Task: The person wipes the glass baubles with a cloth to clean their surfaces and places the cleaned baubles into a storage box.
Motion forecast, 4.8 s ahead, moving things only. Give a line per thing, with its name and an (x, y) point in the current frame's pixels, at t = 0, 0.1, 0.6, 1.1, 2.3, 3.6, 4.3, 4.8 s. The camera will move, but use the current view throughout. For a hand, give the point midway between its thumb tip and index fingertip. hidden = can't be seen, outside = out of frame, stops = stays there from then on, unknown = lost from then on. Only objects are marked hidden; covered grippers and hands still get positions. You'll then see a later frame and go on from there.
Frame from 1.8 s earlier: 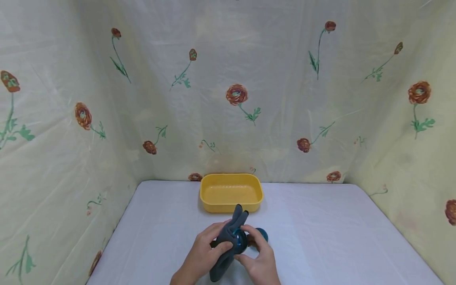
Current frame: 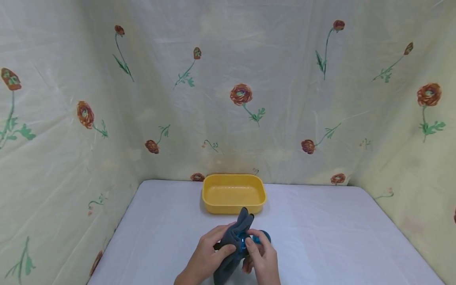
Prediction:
right hand: (255, 224) (254, 225) (250, 226) (246, 230) (246, 234) (251, 227) stops

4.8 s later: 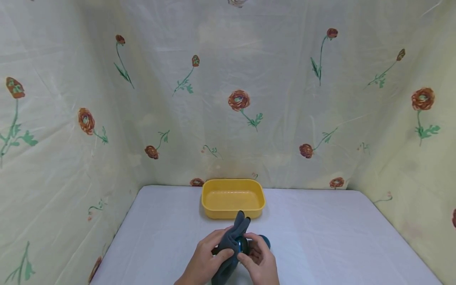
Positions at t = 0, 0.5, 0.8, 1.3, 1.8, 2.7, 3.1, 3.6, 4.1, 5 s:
dark gray cloth: (230, 245) (229, 244) (229, 245) (229, 245) (229, 245) (229, 243) (224, 239) (222, 238) (225, 239) (226, 237)
blue glass ball: (242, 245) (241, 247) (241, 249) (241, 247) (241, 246) (240, 243) (238, 239) (245, 206) (246, 198) (242, 199)
left hand: (244, 229) (243, 229) (244, 230) (244, 230) (243, 230) (241, 228) (234, 224) (228, 222) (232, 222) (232, 222)
right hand: (249, 231) (245, 237) (245, 239) (245, 236) (248, 232) (249, 229) (246, 223) (253, 198) (251, 190) (247, 195)

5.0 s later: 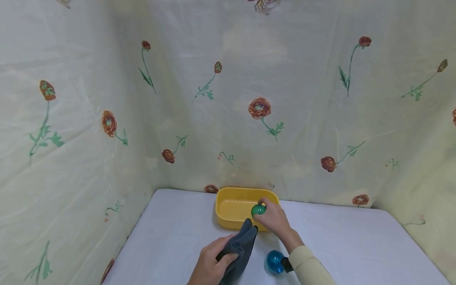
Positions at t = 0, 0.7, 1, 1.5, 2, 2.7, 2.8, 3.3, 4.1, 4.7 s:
blue glass ball: (259, 211) (256, 212) (256, 214) (255, 213) (254, 214) (252, 222) stops
right hand: (262, 205) (262, 209) (263, 212) (263, 210) (264, 207) (266, 201) (266, 200) (270, 200) (277, 216) (278, 230)

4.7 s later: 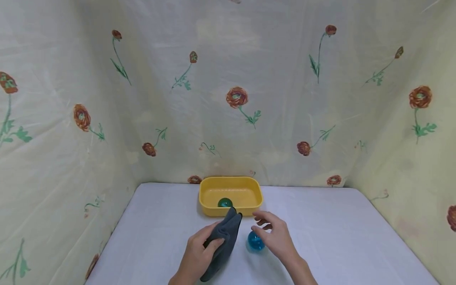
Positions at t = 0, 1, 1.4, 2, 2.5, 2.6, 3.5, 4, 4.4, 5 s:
blue glass ball: (256, 241) (256, 241) (256, 240) (257, 240) (255, 239) (255, 240) (257, 238) (254, 235) (250, 235) (238, 238)
right hand: (259, 213) (260, 223) (259, 227) (258, 231) (258, 232) (258, 232) (258, 228) (256, 225) (253, 224) (243, 228)

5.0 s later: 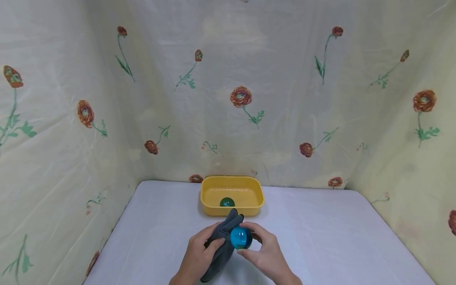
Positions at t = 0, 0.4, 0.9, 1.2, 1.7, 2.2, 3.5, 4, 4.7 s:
right hand: (245, 229) (244, 229) (241, 230) (240, 231) (237, 235) (239, 232) (244, 222) (244, 223) (241, 227)

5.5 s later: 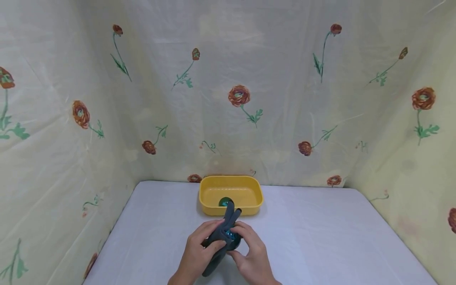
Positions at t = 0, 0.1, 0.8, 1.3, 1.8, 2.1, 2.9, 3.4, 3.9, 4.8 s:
right hand: (237, 233) (237, 232) (240, 226) (244, 223) (246, 220) (244, 221) (238, 227) (237, 230) (238, 230) (242, 225)

